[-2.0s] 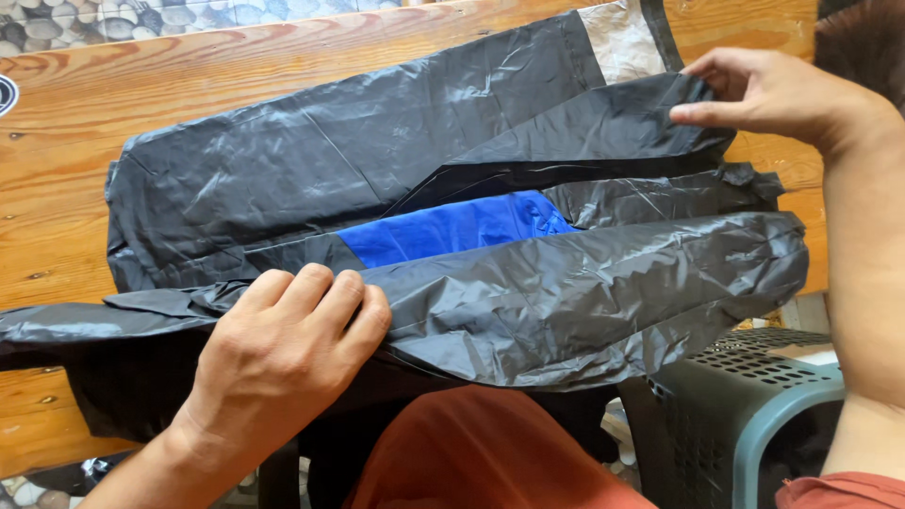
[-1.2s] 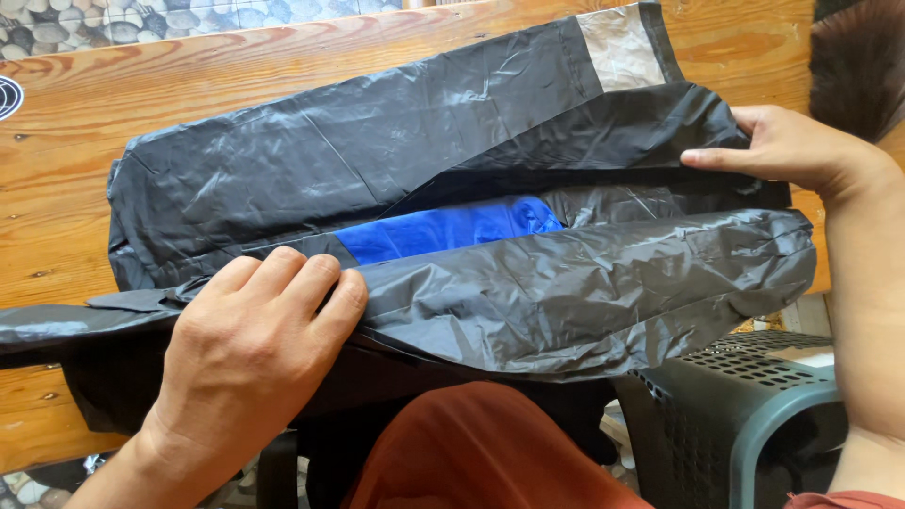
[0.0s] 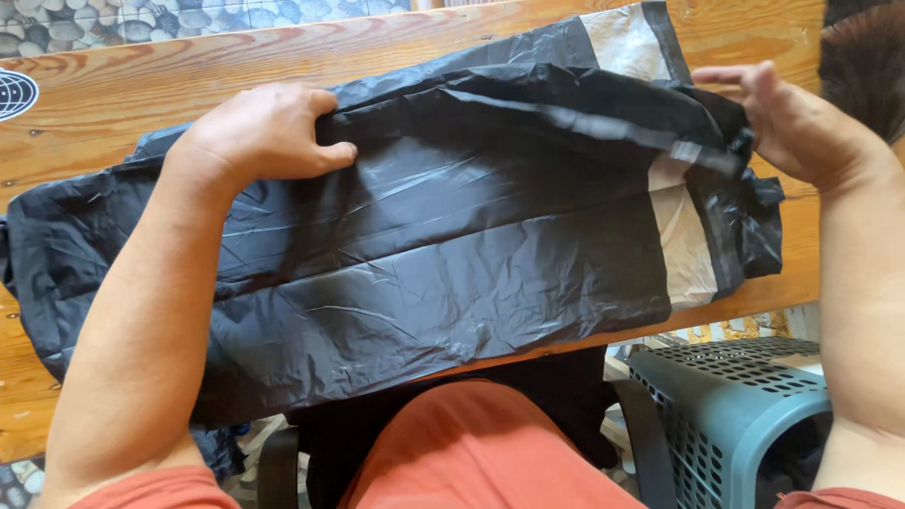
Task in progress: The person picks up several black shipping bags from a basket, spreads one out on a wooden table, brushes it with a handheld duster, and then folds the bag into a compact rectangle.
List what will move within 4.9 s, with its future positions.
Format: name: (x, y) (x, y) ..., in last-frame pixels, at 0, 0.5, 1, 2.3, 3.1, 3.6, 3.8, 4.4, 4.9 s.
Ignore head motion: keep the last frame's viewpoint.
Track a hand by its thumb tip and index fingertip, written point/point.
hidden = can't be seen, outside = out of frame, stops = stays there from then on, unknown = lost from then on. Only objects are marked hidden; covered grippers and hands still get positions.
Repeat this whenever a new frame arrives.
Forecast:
black plastic bag with silver stripe: (410, 233) (420, 227) (422, 220) (411, 210) stops
left hand: (351, 159)/(315, 145) (406, 143)/(371, 128) (401, 131)/(377, 113) (427, 90)/(399, 82) (423, 88)/(406, 71) (416, 78)/(404, 76) (414, 74)/(400, 74) (204, 150)/(157, 87) (365, 210)/(355, 133)
right hand: (761, 81)/(693, 90) (675, 159)/(682, 116) (667, 141)/(667, 109) (647, 68)/(706, 9) (542, 101)/(555, 47) (461, 99)/(469, 36) (452, 113)/(460, 50) stops

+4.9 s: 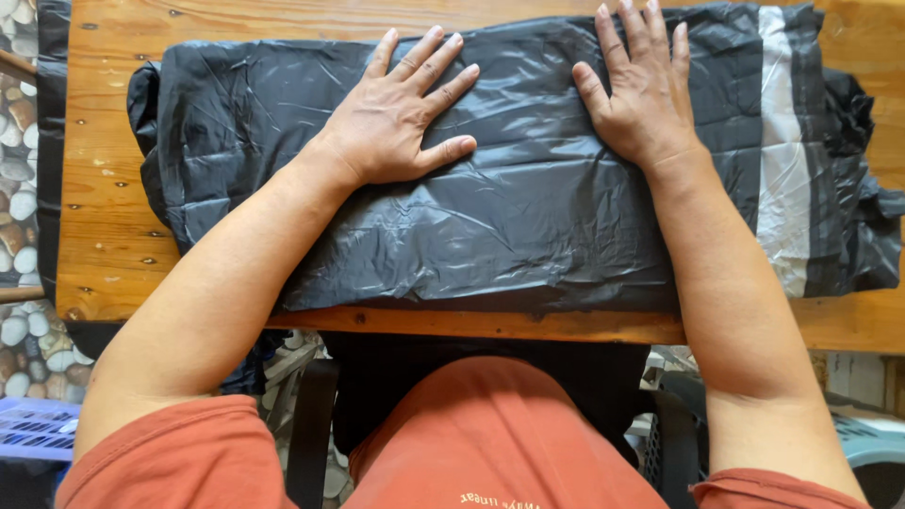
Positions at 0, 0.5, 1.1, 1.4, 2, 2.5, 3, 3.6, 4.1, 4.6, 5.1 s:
black plastic bag with silver stripe: (502, 170) (499, 169) (495, 173) (499, 173) (502, 171) (506, 168) (512, 156) (519, 139) (495, 139) (488, 115) (510, 114)
left hand: (475, 155)/(479, 77) (466, 153)/(477, 79) (472, 155)/(478, 76) (472, 157)/(478, 77) (472, 157)/(480, 77) (472, 157)/(480, 75) (483, 163)/(503, 172) (532, 152)/(497, 161) (362, 193)/(377, 178) (255, 229)/(216, 189) (269, 166)/(249, 155)
right hand: (579, 80)/(602, 19) (445, 237)/(449, 159) (461, 258)/(476, 180) (580, 231)/(616, 169) (587, 319)/(560, 239) (615, 307)/(557, 238) (624, 282)/(563, 227) (647, 218)/(575, 193) (606, 204)/(574, 183) (597, 154)/(592, 152) (768, 178)/(753, 129)

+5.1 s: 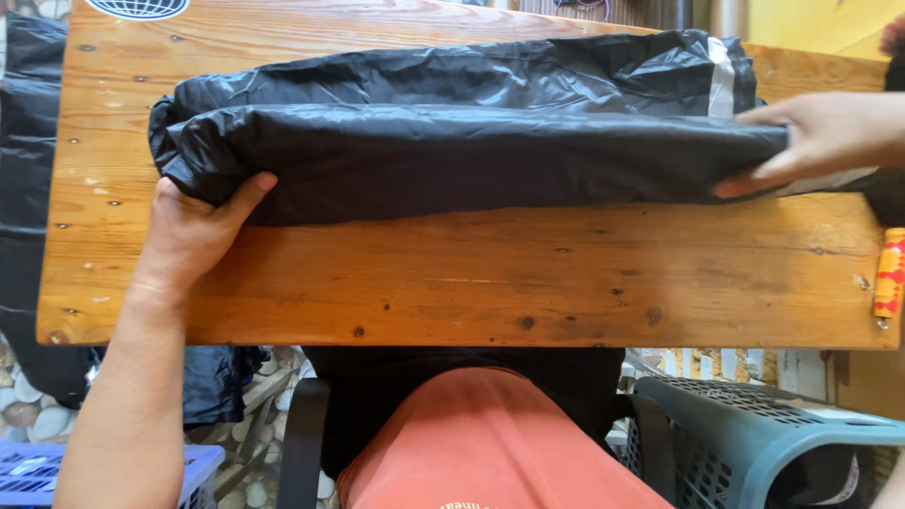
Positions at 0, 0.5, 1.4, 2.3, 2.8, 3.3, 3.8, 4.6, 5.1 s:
black plastic bag with silver stripe: (502, 141) (526, 167) (514, 174) (506, 166) (506, 163) (509, 165) (518, 163) stops
left hand: (270, 187)/(250, 176) (262, 184)/(246, 167) (286, 166)/(272, 146) (368, 160)/(344, 94) (326, 145)/(297, 80) (326, 141)/(300, 81) (334, 137)/(307, 77) (298, 109)/(301, 66) (210, 127)/(121, 97)
right hand: (725, 198)/(708, 157) (798, 215)/(783, 178) (606, 175)/(610, 109) (567, 160)/(578, 107) (676, 146)/(684, 111) (729, 147)/(751, 129) (696, 120)/(730, 78) (308, 153)/(303, 99) (308, 154)/(305, 101)

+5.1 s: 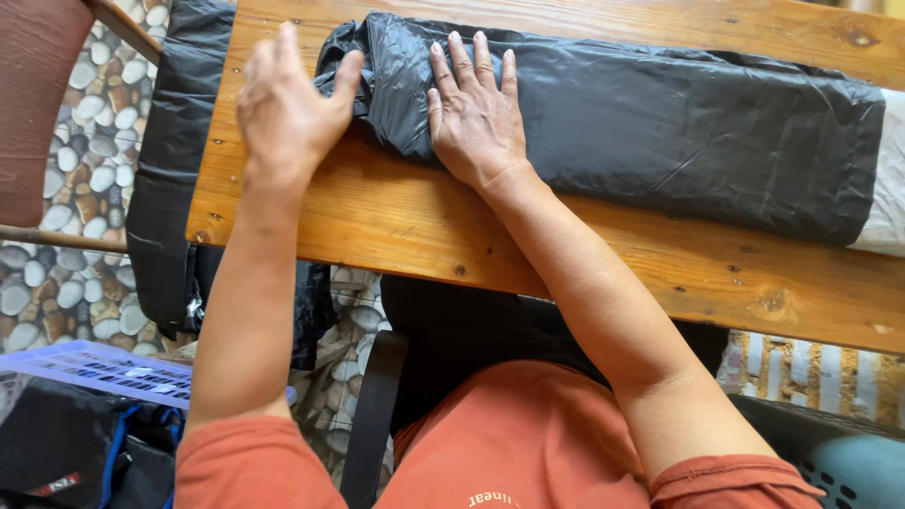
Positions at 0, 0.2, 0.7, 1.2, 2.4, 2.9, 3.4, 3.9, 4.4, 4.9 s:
black plastic bag with silver stripe: (636, 127) (633, 126) (638, 127) (642, 129) (685, 139) (710, 137) (709, 137) (714, 145) (732, 147) (747, 143)
left hand: (357, 63)/(286, 32) (347, 118)/(305, 134) (413, 112)/(404, 116) (441, 104)/(403, 84) (456, 162)/(479, 100) (519, 106)/(518, 61) (505, 122)/(513, 57) (447, 73)/(397, 34) (512, 130)/(485, 104) (528, 133)/(491, 77)
right hand: (430, 103)/(434, 54) (430, 102)/(434, 53) (429, 102)/(440, 48) (431, 99)/(444, 53) (513, 88)/(520, 48) (528, 82)/(533, 41) (483, 64)/(506, 28) (488, 65)/(505, 25) (540, 51)/(530, 21) (611, 46)/(565, 13)

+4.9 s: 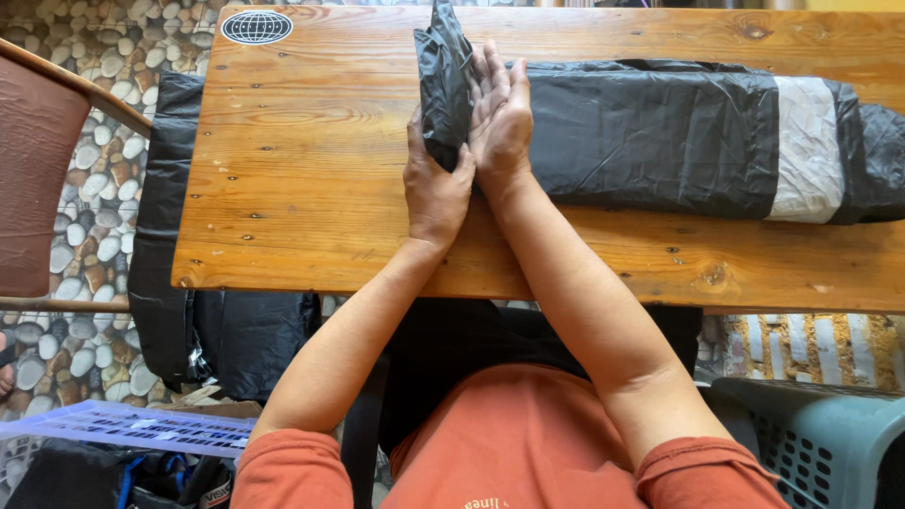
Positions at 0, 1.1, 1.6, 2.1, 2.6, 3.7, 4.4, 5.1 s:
black plastic bag with silver stripe: (658, 137) (684, 142) (685, 140) (681, 137) (681, 140) (663, 140) (659, 139) (672, 134)
left hand: (466, 154)/(425, 110) (507, 158)/(518, 122) (551, 117)/(541, 73) (550, 127)/(540, 84) (551, 127)/(539, 83) (545, 134)/(544, 91) (547, 132)/(543, 93) (553, 129)/(541, 93)
right hand: (525, 71)/(486, 49) (547, 109)/(559, 65) (550, 120)/(565, 72) (551, 128)/(544, 92) (565, 134)/(577, 95) (635, 135)/(656, 83) (690, 133)/(714, 100) (571, 183)/(566, 143)

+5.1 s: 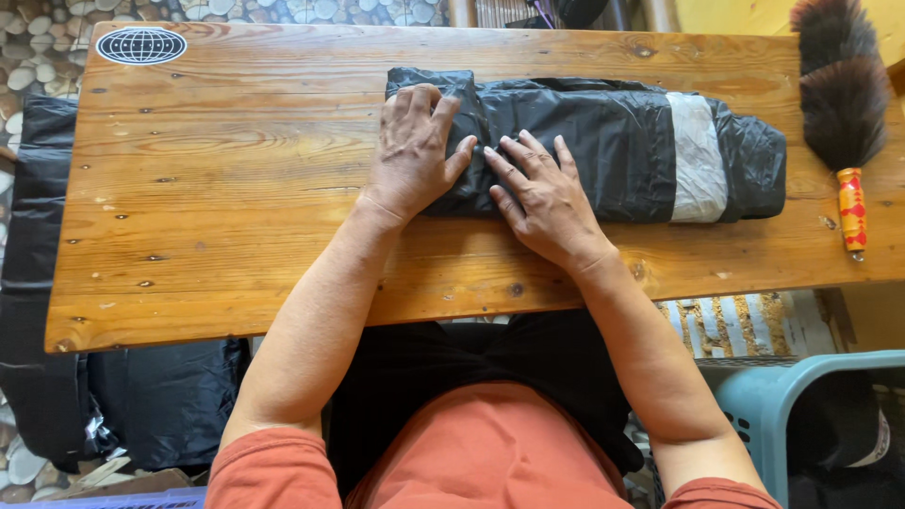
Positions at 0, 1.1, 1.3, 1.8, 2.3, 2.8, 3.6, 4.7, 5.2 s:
black plastic bag with silver stripe: (583, 148) (572, 153) (573, 151) (588, 136) (596, 129) (508, 127) (500, 122) stops
left hand: (474, 147)/(459, 113) (505, 182)/(457, 136) (510, 201)/(455, 132) (491, 211)/(457, 129) (476, 206)/(466, 124) (476, 208)/(466, 131) (434, 141)/(415, 72) (442, 146)/(434, 82) (466, 175)/(458, 99)
right hand: (496, 199)/(487, 160) (694, 221)/(694, 214) (712, 224)/(673, 221) (644, 164)/(656, 165) (637, 164)/(653, 162) (582, 200)/(594, 132) (508, 195)/(471, 135) (478, 191)/(437, 150) (486, 190)/(488, 110)

